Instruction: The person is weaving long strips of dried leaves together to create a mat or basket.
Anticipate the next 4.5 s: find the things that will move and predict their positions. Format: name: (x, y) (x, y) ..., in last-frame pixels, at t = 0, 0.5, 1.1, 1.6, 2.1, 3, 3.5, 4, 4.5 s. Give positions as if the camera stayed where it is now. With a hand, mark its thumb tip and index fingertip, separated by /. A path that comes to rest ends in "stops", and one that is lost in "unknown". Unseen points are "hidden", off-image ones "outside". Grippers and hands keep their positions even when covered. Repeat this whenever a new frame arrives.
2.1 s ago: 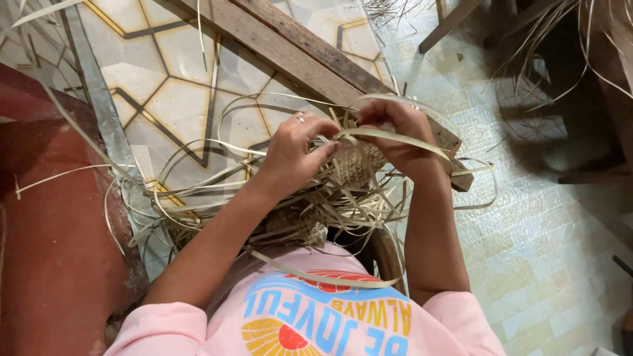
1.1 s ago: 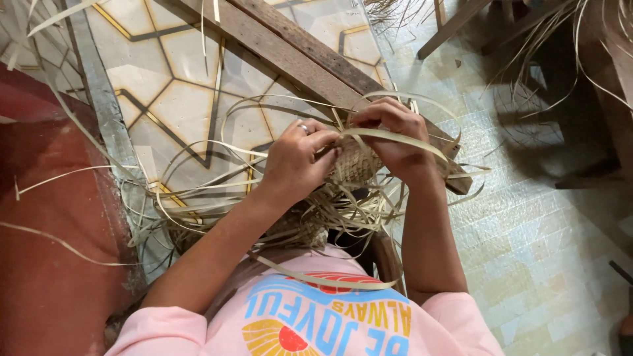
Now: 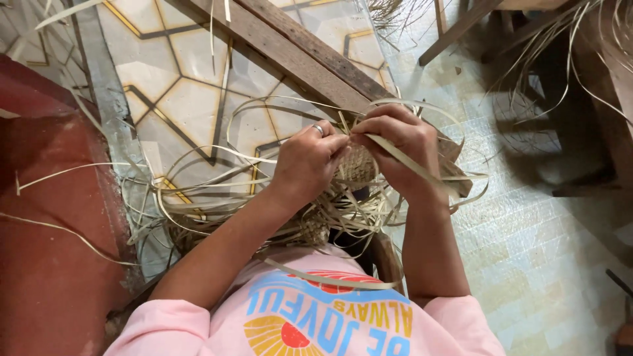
left hand: (345, 148)/(345, 146) (330, 145)/(342, 145) (342, 144)/(339, 148) (340, 145)/(341, 153) (343, 137)/(346, 141) (333, 147)/(332, 145) (346, 139)/(346, 127) (349, 128)/(354, 120) (366, 118)/(370, 123)
right hand: (349, 137)/(353, 131) (352, 182)/(349, 187) (365, 161)/(373, 145) (485, 118)/(453, 96) (406, 244)/(385, 228) (338, 141)/(342, 141) (341, 140)/(349, 143) (343, 140)/(346, 139) (335, 144)/(344, 147)

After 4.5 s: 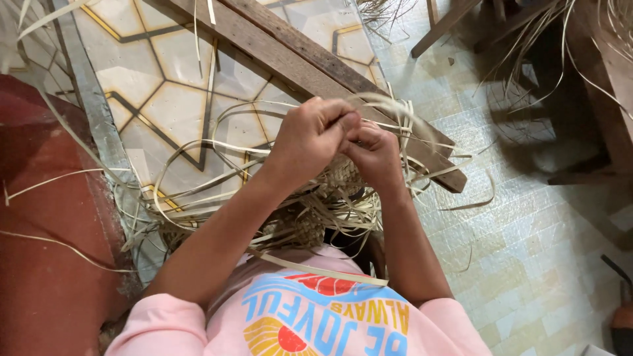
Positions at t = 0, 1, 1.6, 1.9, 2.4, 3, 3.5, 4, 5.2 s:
left hand: (356, 119)/(360, 125) (327, 126)/(331, 133) (344, 139)/(335, 150) (201, 71)/(219, 76) (339, 145)/(330, 140) (334, 138)/(339, 141) (331, 140)/(334, 139) (335, 142)/(333, 141) (331, 132)/(336, 135)
right hand: (327, 146)/(336, 149) (345, 144)/(346, 141) (341, 140)/(344, 144) (348, 132)/(349, 135) (347, 135)/(345, 139) (346, 139)/(344, 138) (351, 150)/(357, 150) (353, 129)/(362, 110) (335, 123)/(329, 114)

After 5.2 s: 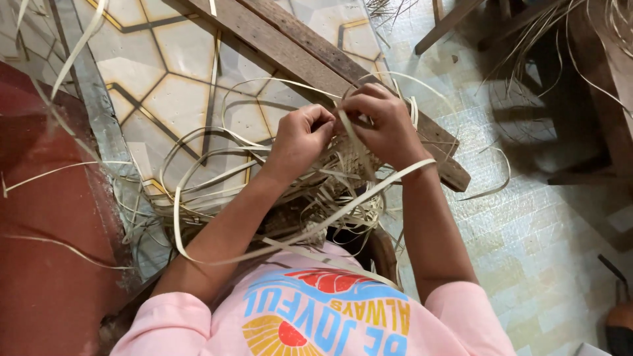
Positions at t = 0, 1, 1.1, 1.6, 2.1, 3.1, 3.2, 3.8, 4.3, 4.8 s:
left hand: (337, 127)/(342, 131) (330, 123)/(339, 128) (332, 123)/(343, 128) (329, 129)/(340, 138) (332, 128)/(339, 138) (350, 127)/(353, 128) (352, 130)/(355, 132) (348, 131)/(352, 130) (346, 129)/(351, 126) (351, 134)/(352, 132)
right hand: (341, 118)/(335, 109) (331, 116)/(331, 108) (328, 113)/(330, 109) (321, 109)/(331, 107) (340, 129)/(341, 129) (355, 135)/(364, 136) (367, 141)/(382, 143) (376, 127)/(373, 112) (354, 131)/(362, 130) (347, 160)/(355, 152)

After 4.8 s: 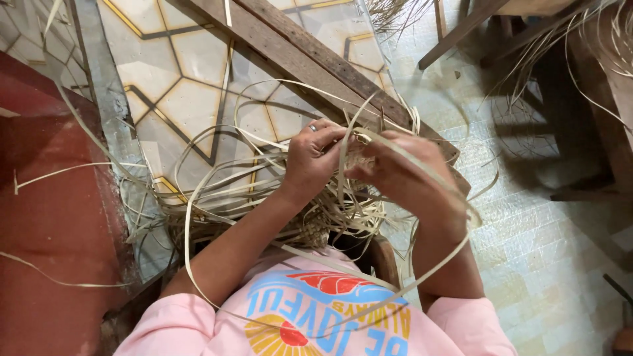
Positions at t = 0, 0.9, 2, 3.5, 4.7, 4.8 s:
partly woven dried-leaf mat with loose strips: (348, 176) (336, 185) (350, 172) stops
left hand: (353, 138)/(354, 136) (342, 138)/(345, 139) (354, 141)/(351, 139) (362, 149)/(357, 146) (358, 134)/(363, 137) (357, 133)/(362, 139)
right hand: (349, 162)/(356, 156) (314, 166)/(304, 153) (389, 148)/(380, 138) (370, 115)/(374, 111) (372, 141)/(375, 143) (377, 149)/(377, 143)

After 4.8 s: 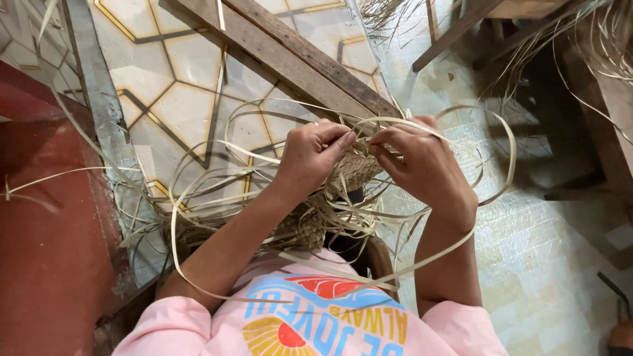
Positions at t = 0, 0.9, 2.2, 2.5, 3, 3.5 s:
right hand: (372, 150)/(372, 144) (346, 132)/(348, 128) (401, 155)/(410, 141) (356, 179)/(356, 173) (348, 157)/(371, 150) (355, 156)/(377, 151)

